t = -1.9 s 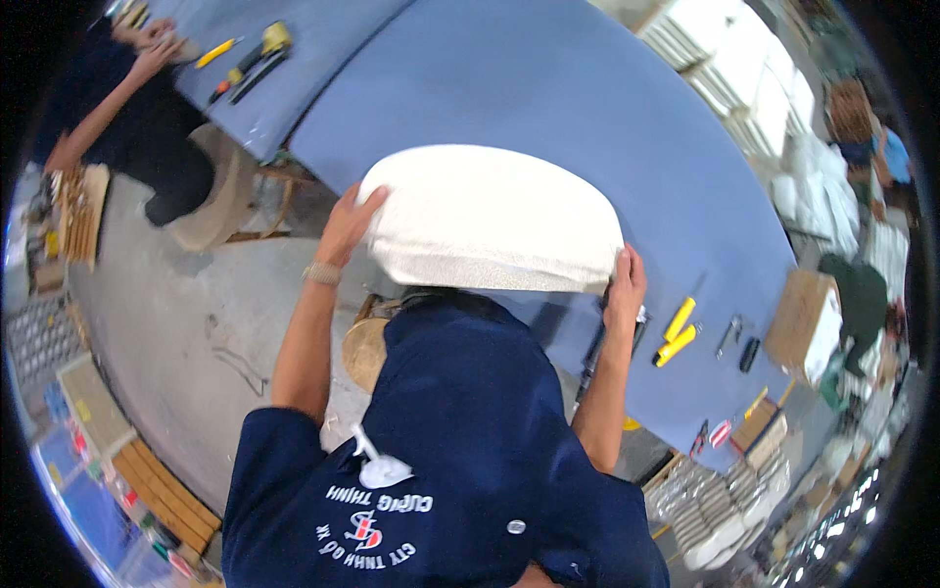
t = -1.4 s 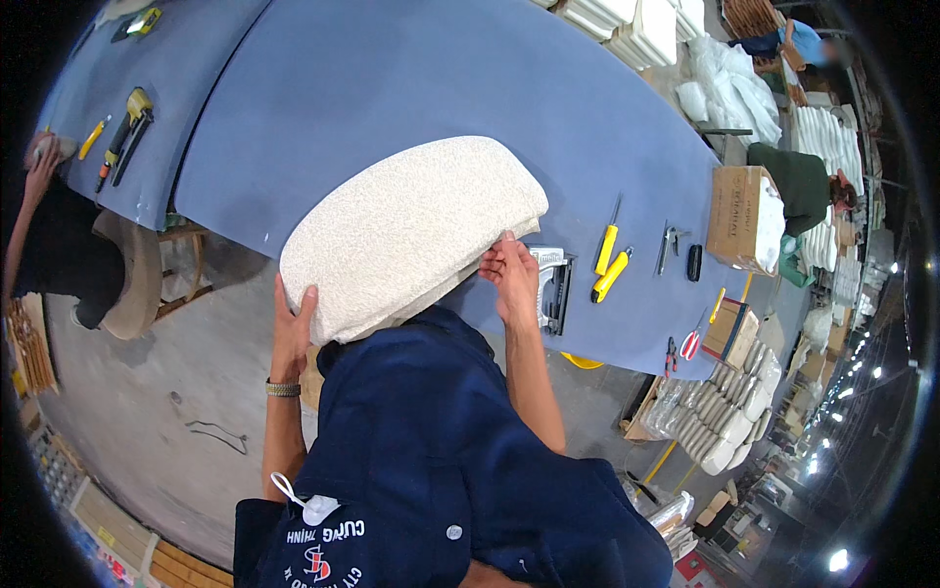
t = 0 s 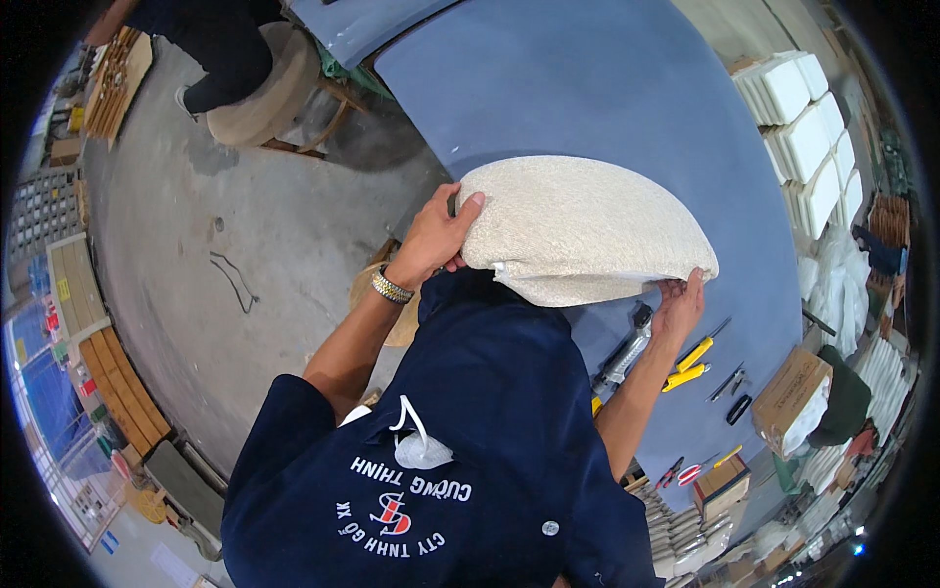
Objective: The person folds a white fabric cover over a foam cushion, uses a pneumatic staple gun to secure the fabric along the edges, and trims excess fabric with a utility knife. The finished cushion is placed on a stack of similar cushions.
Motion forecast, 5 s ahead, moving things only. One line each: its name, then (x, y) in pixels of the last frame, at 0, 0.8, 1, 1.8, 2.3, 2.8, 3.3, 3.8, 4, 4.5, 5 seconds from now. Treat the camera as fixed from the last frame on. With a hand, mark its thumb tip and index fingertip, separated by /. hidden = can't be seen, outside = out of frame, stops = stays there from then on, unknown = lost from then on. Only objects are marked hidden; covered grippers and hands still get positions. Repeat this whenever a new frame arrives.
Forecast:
cream fabric-covered cushion: (587, 229) (589, 272) (589, 271) (611, 276) (610, 279) (607, 278) (609, 278) (602, 276) (603, 283) (602, 276) (608, 272)
silver pneumatic staple gun: (624, 353) (624, 353) (624, 353) (621, 350) (636, 389) (643, 376) (637, 375) (627, 361) (627, 352) (623, 347) (618, 361)
left hand: (485, 197)/(457, 192) (689, 261)/(682, 247) (684, 286)/(676, 273) (642, 315)/(664, 272) (643, 316)/(669, 274) (627, 314)/(666, 282) (625, 313)/(670, 284) (607, 311)/(660, 285) (611, 323)/(665, 295) (597, 298)/(641, 260) (606, 302)/(643, 264)
right hand: (698, 269)/(685, 262) (677, 299)/(652, 302) (670, 297)/(643, 301) (607, 343)/(633, 346) (628, 381)/(651, 375) (634, 371)/(664, 354) (629, 368)/(660, 355) (612, 365)/(649, 353) (618, 352)/(645, 339) (614, 345)/(644, 336) (607, 356)/(638, 345)

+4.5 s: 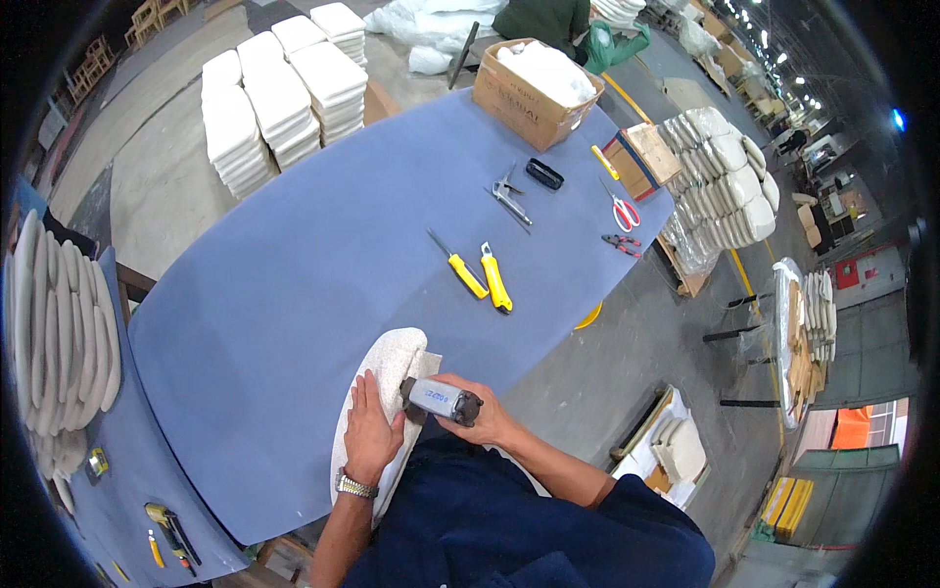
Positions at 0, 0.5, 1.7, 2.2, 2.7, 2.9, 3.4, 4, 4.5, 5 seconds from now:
silver pneumatic staple gun: (442, 400) (450, 406) (451, 412) (454, 419) (440, 417) (447, 419) (447, 422) (444, 431) (448, 437) (399, 431)
left hand: (402, 417)/(364, 372) (401, 416)/(365, 377) (406, 419)/(373, 374) (406, 421)/(376, 376) (406, 436)/(365, 383) (404, 432)/(364, 389) (406, 436)/(367, 389) (401, 436)/(366, 388) (401, 441)/(367, 391) (373, 422)/(343, 382)
right hand: (437, 416)/(429, 381) (445, 426)/(437, 387) (445, 429)/(434, 394) (449, 437)/(434, 401) (433, 430)/(422, 396) (438, 434)/(430, 400) (442, 438)/(428, 404) (438, 446)/(424, 412) (444, 453)/(424, 417) (401, 443)/(384, 401)

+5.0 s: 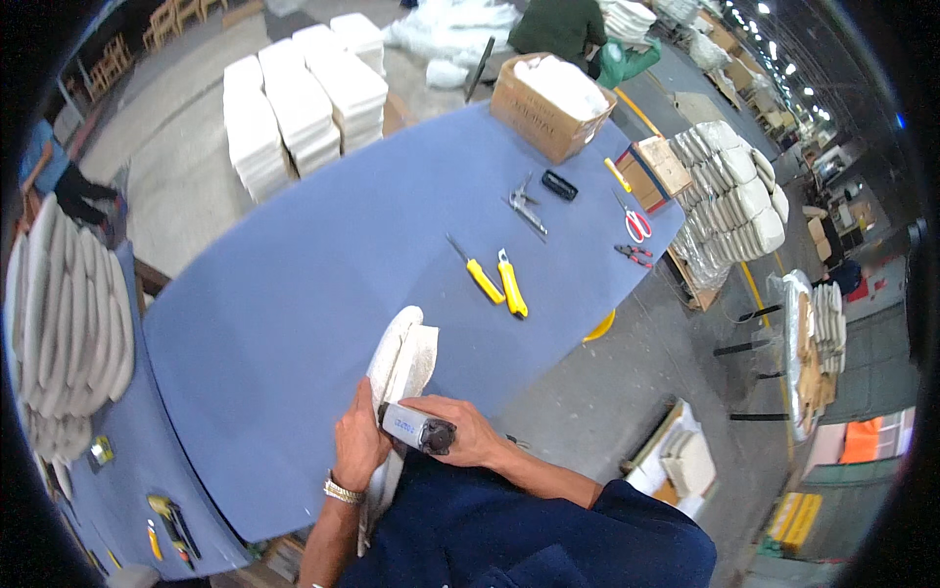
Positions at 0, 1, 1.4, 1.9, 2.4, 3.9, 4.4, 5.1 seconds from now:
cream fabric-covered cushion: (392, 412) (384, 390) (380, 379) (386, 376) (391, 386) stops
silver pneumatic staple gun: (417, 428) (418, 394) (407, 390) (417, 387) (430, 404) (424, 421) stops
left hand: (389, 423)/(362, 382) (392, 416)/(351, 375) (382, 412)/(346, 371) (395, 412)/(358, 366) (398, 418)/(361, 374) (398, 415)/(358, 375) (409, 419)/(370, 370) (399, 434)/(357, 392)
right hand: (417, 442)/(403, 400) (419, 414)/(404, 371) (409, 409)/(396, 366) (414, 408)/(402, 368) (435, 421)/(418, 378) (422, 436)/(407, 402) (428, 436)/(412, 403) (428, 443)/(408, 401)

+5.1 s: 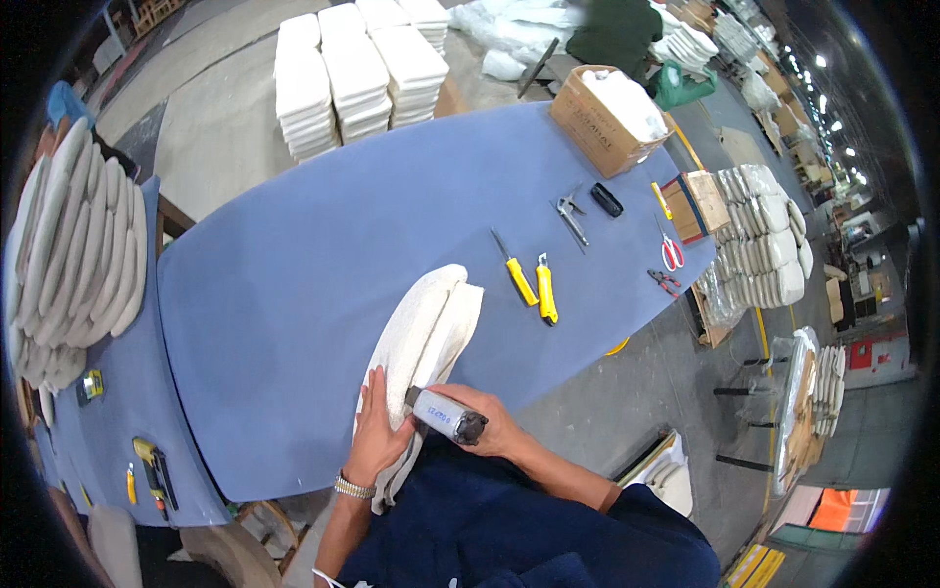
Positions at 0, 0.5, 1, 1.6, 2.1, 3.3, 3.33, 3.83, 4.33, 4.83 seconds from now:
cream fabric-covered cushion: (411, 370) (412, 376) (410, 379) (410, 381) (410, 384) (394, 367) (396, 368) (391, 369) stops
silver pneumatic staple gun: (446, 415) (463, 418) (463, 421) (466, 426) (461, 435) (433, 420) (438, 418) (442, 421) (443, 428) (446, 434)
left hand: (411, 417)/(376, 367) (417, 421)/(378, 372) (419, 426)/(383, 373) (416, 424)/(386, 371) (413, 425)/(390, 367) (412, 436)/(358, 391) stops
right hand: (442, 432)/(431, 387) (454, 429)/(444, 391) (454, 433)/(440, 397) (455, 440)/(443, 404) (454, 451)/(439, 415) (431, 443)/(413, 395) (432, 439)/(414, 395) (439, 434)/(415, 401) (442, 441)/(415, 407) (445, 447)/(418, 414)

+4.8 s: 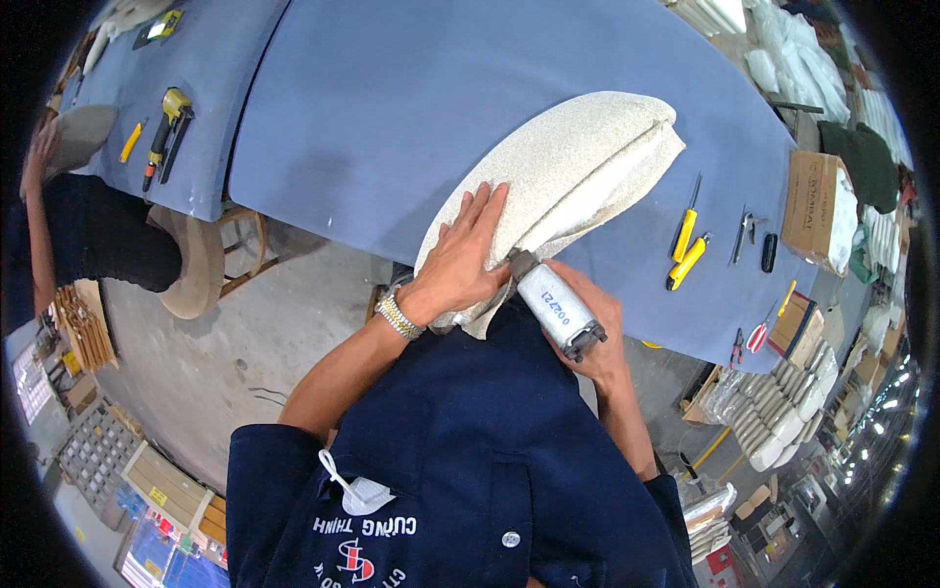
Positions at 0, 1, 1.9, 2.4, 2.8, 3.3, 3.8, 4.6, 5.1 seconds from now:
silver pneumatic staple gun: (557, 304) (548, 313) (549, 314) (539, 328) (529, 329) (527, 336) (513, 331) (514, 337) (540, 322)
left hand: (505, 271)/(500, 185) (489, 288)/(478, 204) (489, 295)/(481, 209) (472, 299)/(460, 219) (472, 298)/(461, 222) (476, 301)/(468, 224) (460, 308)/(449, 238) (460, 312)/(450, 242) (470, 316)/(461, 248)
right hand: (541, 315)/(548, 263) (528, 322)/(536, 273) (523, 325)/(527, 278) (513, 336)/(520, 289) (506, 339)/(514, 291) (506, 345)/(510, 297) (498, 344)/(503, 295) (495, 354)/(500, 304) (508, 341)/(504, 304)

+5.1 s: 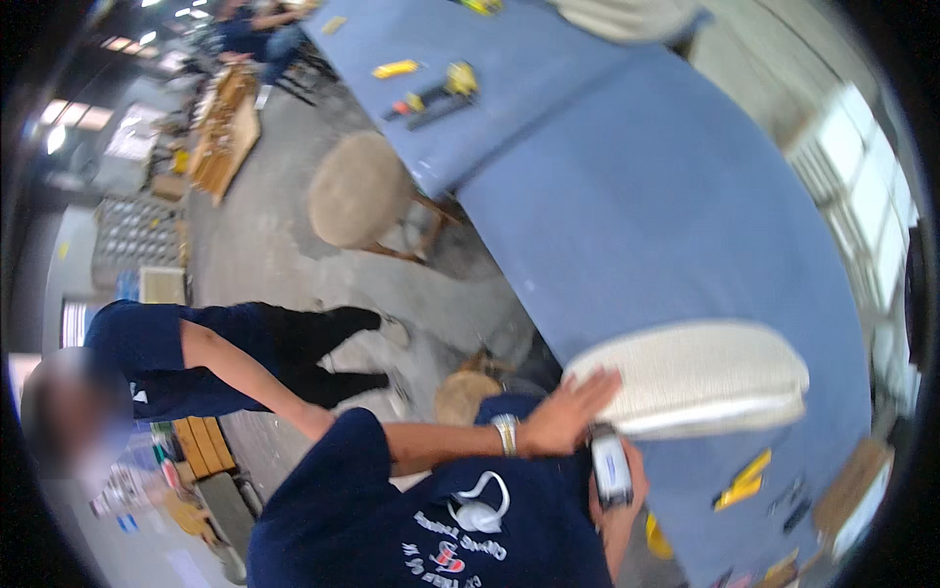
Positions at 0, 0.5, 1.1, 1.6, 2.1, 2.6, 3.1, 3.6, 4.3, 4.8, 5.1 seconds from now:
cream fabric-covered cushion: (686, 379) (692, 372) (691, 370) (667, 260) (624, 240) (618, 236) (615, 239) (662, 261) (662, 240) (648, 249) (651, 252)
silver pneumatic staple gun: (611, 467) (675, 454) hidden hidden (736, 424) stops
left hand: (579, 429)/(616, 377) (609, 411)/(628, 358) (622, 432)/(662, 369) (652, 270)/(667, 213) (566, 261)/(557, 228) (547, 254)/(540, 222) (522, 246)/(526, 221) (562, 331)/(570, 306) (360, 427)/(417, 494) (391, 421)/(453, 493) (365, 421)/(429, 487)
right hand: (601, 466)/(617, 438) (633, 441)/(661, 415) (706, 363)/(734, 337) (669, 274)/(663, 225) (639, 381)/(656, 369) (711, 290)/(725, 286) (683, 284)/(702, 268) (721, 271)/(741, 258) (727, 268)/(731, 255) (718, 264)/(722, 252) (720, 266)/(724, 253)

